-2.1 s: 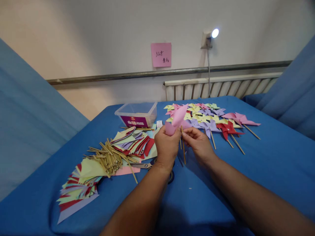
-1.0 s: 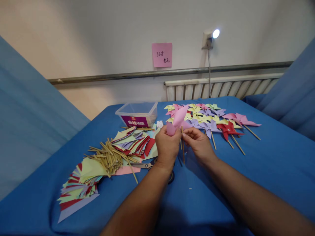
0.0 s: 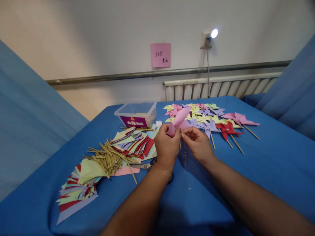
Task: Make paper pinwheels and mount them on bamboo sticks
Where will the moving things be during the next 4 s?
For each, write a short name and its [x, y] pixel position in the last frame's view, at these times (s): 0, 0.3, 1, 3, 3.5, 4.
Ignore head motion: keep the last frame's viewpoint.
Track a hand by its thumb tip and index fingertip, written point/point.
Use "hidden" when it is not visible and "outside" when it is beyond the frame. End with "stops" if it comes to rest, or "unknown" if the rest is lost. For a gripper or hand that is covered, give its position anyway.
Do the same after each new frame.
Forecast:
pink paper pinwheel on a bamboo stick: [178, 123] [179, 123] [182, 124] [186, 131] stops
left hand: [180, 129]/[175, 131] [180, 130]/[176, 131] [185, 130]/[179, 127] [191, 135]/[184, 130] stops

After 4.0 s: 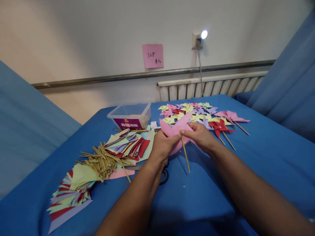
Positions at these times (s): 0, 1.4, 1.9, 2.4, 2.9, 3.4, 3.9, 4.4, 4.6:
pink paper pinwheel on a bamboo stick: [180, 131] [172, 126] [173, 127] [170, 126] [175, 120] [179, 127] [176, 127] [178, 125] [178, 125]
left hand: [183, 135]/[178, 132] [176, 129]/[170, 123] [178, 131]/[172, 124] [175, 130]/[169, 124] [177, 126]/[176, 123] [174, 128]/[174, 121] [169, 124]/[159, 119] [163, 121]/[164, 122] [175, 126]/[175, 127]
right hand: [180, 130]/[181, 131] [177, 132]/[178, 136] [177, 133]/[182, 137] [176, 136]/[177, 138] [179, 129]/[180, 131] [179, 131]/[180, 133] [176, 134]/[178, 134] [177, 131]/[177, 124] [177, 133]/[177, 127]

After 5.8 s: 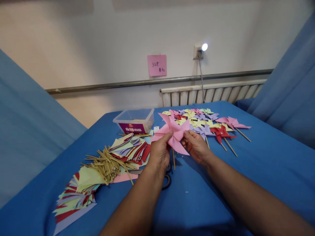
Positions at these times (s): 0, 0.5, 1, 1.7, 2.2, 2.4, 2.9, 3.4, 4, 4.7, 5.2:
left hand: [175, 132]/[172, 130] [176, 133]/[174, 131] [173, 132]/[170, 127] [177, 134]/[176, 128] [171, 132]/[169, 129] [172, 132]/[169, 130] [173, 133]/[170, 132] [173, 131]/[170, 133] [172, 131]/[169, 132] [168, 130]/[165, 128] [169, 130]/[165, 129]
right hand: [184, 132]/[183, 136] [183, 132]/[183, 137] [191, 127]/[187, 127] [194, 124]/[190, 128] [172, 146]/[177, 144] [177, 141]/[179, 142] [171, 150]/[174, 153] [169, 157]/[169, 154] [169, 160]/[169, 155] [167, 159]/[168, 151] [168, 156]/[170, 151]

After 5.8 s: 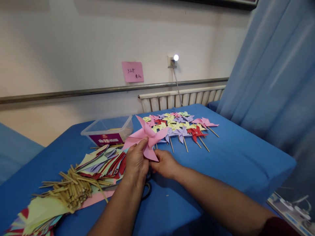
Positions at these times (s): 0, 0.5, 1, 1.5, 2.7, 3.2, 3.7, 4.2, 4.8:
pink paper pinwheel on a bamboo stick: [148, 138] [204, 130] [216, 132] [215, 132] [217, 135] stops
pale yellow paper square: hidden hidden hidden hidden hidden hidden hidden [106, 157] [99, 161]
small stack of colored paper squares: [94, 157] [94, 157] [94, 157] [94, 157] [94, 157] [95, 158] [97, 154] [107, 162] [103, 163]
left hand: [150, 139]/[146, 139] [165, 142]/[162, 138] [170, 146]/[168, 143] [174, 150]/[172, 147] [166, 154]/[167, 152] [96, 163]/[99, 152] [96, 162]/[102, 158] [118, 161]/[110, 161] [109, 162]/[111, 163]
right hand: [148, 165]/[148, 163] [204, 149]/[206, 154] [222, 144]/[226, 149] [222, 145]/[226, 149] [162, 142]/[163, 143] [152, 157]/[154, 157] [152, 159]/[153, 160] [150, 162]/[149, 164] [149, 168]/[148, 171]

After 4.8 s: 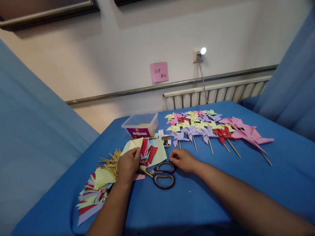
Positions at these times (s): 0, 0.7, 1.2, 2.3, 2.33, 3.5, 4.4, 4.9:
pale yellow paper square: [133, 146] [133, 145] [141, 126] [173, 139] [173, 139] [173, 141] [168, 140] [170, 140]
left hand: [141, 149]/[141, 149] [135, 146]/[135, 151] [141, 132]/[140, 131] [171, 140]/[173, 137] [171, 141]/[173, 137] [174, 141]/[174, 136] [168, 140]/[168, 134] [171, 140]/[171, 135]
right hand: [172, 159]/[171, 161] [172, 161]/[171, 162] [171, 153]/[172, 158] [177, 142]/[176, 143] [177, 142]/[176, 143] [178, 139]/[178, 138] [178, 151]/[171, 145] [176, 146]/[176, 148]

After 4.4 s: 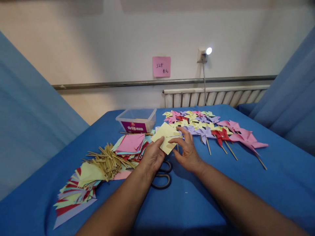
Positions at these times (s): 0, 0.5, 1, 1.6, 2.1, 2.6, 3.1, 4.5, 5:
pale yellow paper square: [166, 137] [169, 137] [171, 138] [171, 139] [171, 140] [175, 143] [177, 151] [175, 143] [167, 139]
left hand: [167, 137]/[167, 131] [170, 138]/[170, 132] [174, 139]/[172, 133] [176, 142]/[174, 136] [176, 142]/[174, 135] [175, 144]/[174, 142] [177, 151]/[175, 144] [176, 145]/[176, 144] [168, 140]/[169, 134]
right hand: [176, 150]/[170, 143] [174, 144]/[174, 146] [176, 143]/[177, 146] [176, 143]/[177, 147] [175, 143]/[177, 148] [181, 137]/[185, 130] [177, 147]/[177, 135] [177, 142]/[178, 138] [178, 149]/[172, 142]

